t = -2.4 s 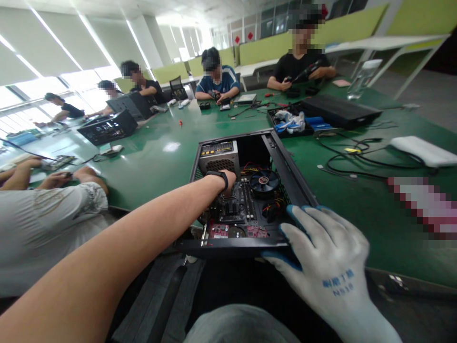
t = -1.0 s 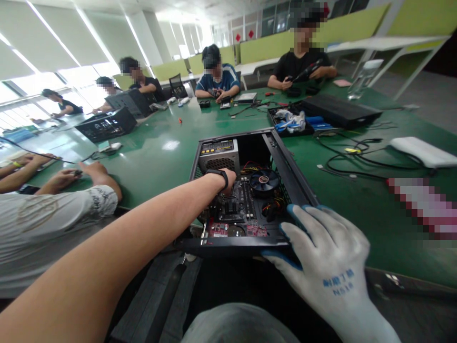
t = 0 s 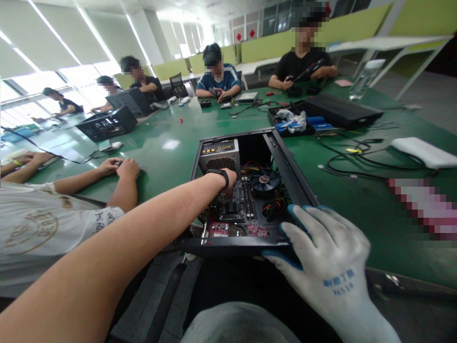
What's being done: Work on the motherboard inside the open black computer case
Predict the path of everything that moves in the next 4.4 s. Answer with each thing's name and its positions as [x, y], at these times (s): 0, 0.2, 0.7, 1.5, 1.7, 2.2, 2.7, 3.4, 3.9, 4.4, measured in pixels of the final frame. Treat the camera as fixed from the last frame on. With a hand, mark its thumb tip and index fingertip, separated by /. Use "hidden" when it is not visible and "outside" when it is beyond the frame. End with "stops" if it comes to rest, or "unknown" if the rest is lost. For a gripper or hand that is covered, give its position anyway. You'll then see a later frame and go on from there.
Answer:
open black computer case: [244, 192] [244, 193] [244, 192] [244, 191] [244, 192] [239, 193] [241, 192] [236, 146] [231, 134] [238, 165]
left hand: [228, 199]/[229, 187] [227, 200]/[229, 187] [227, 200]/[230, 187] [226, 200]/[228, 187] [226, 198]/[227, 188] [228, 201]/[230, 188] [232, 198]/[234, 192] [229, 135]/[222, 134] [220, 135]/[217, 134] [233, 169]/[230, 161]
right hand: [268, 245]/[285, 227] [269, 246]/[286, 227] [269, 246]/[285, 227] [268, 246]/[285, 228] [268, 247]/[285, 227] [261, 259]/[266, 231] [251, 249]/[262, 239] [233, 154]/[246, 146] [234, 143]/[242, 135] [239, 192]/[251, 185]

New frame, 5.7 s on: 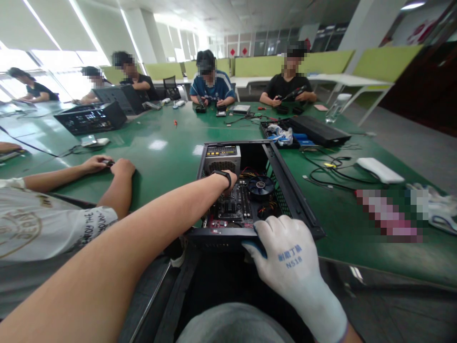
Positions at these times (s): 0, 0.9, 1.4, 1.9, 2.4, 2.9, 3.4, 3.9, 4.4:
open black computer case: [246, 195] [245, 195] [245, 195] [245, 195] [246, 195] [244, 193] [237, 153] [233, 137] [236, 156]
left hand: [226, 202]/[228, 189] [224, 200]/[228, 188] [228, 202]/[229, 188] [228, 202]/[229, 188] [228, 202]/[230, 189] [231, 195]/[231, 184] [225, 148]/[220, 144] [216, 147]/[211, 143] [224, 149]/[220, 145]
right hand: [251, 241]/[259, 235] [250, 241]/[258, 233] [252, 243]/[258, 228] [257, 241]/[265, 224] [259, 242]/[267, 228] [254, 234]/[266, 224] [239, 163]/[250, 155] [241, 145]/[245, 138] [241, 171]/[250, 164]

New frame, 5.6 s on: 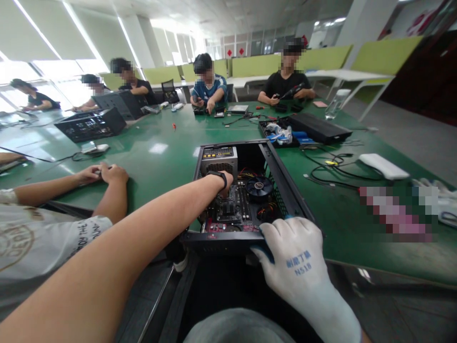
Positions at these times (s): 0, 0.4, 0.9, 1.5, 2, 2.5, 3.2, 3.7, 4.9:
left hand: [223, 203]/[225, 189] [224, 204]/[227, 190] [224, 204]/[227, 192] [222, 200]/[227, 191] [224, 201]/[227, 191] [225, 201]/[228, 191] [234, 198]/[232, 190] [244, 181]/[236, 181] [205, 150]/[204, 157]

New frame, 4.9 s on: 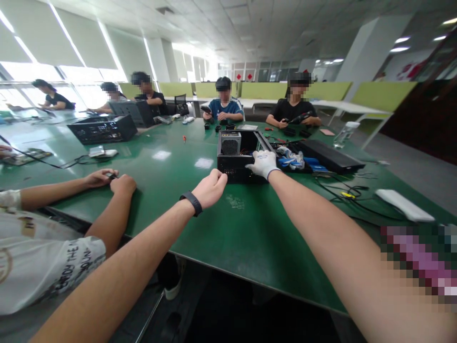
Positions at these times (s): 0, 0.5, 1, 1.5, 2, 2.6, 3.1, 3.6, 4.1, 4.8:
open black computer case: hidden [250, 176] [263, 222] [269, 235] [271, 237] [275, 236] [271, 234] stops
left hand: [226, 174]/[224, 181] [236, 172]/[231, 163] [255, 203]/[249, 195] [246, 227]/[244, 218] [237, 229]/[239, 218] [238, 231]/[240, 215] [239, 229]/[241, 214] stops

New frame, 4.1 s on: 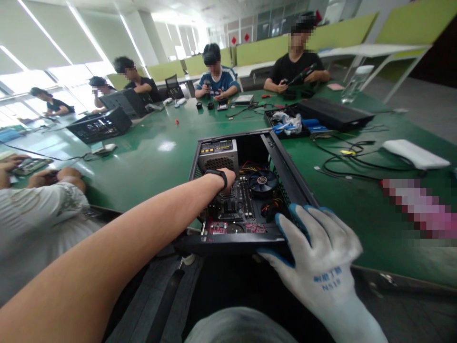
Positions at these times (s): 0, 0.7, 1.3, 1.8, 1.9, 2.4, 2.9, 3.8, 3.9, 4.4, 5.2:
open black computer case: [243, 192] [242, 193] [242, 192] [242, 193] [242, 193] [242, 192] [242, 193] [242, 193] [243, 193] [240, 194] [229, 143]
left hand: [227, 197]/[229, 185] [227, 196]/[228, 186] [226, 196]/[228, 186] [227, 196]/[229, 186] [227, 196]/[229, 186] [227, 196]/[229, 186] [227, 197]/[228, 187] [224, 199]/[227, 189] [224, 199]/[227, 190] [239, 190]/[234, 182] [216, 141]/[212, 138]
right hand: [265, 245]/[281, 219] [264, 246]/[281, 219] [263, 247]/[281, 219] [264, 247]/[280, 219] [263, 246]/[280, 219] [264, 246]/[281, 220] [265, 246]/[281, 219] [265, 245]/[281, 220] [266, 246]/[282, 220] [246, 250]/[249, 226] [228, 155]/[238, 143]

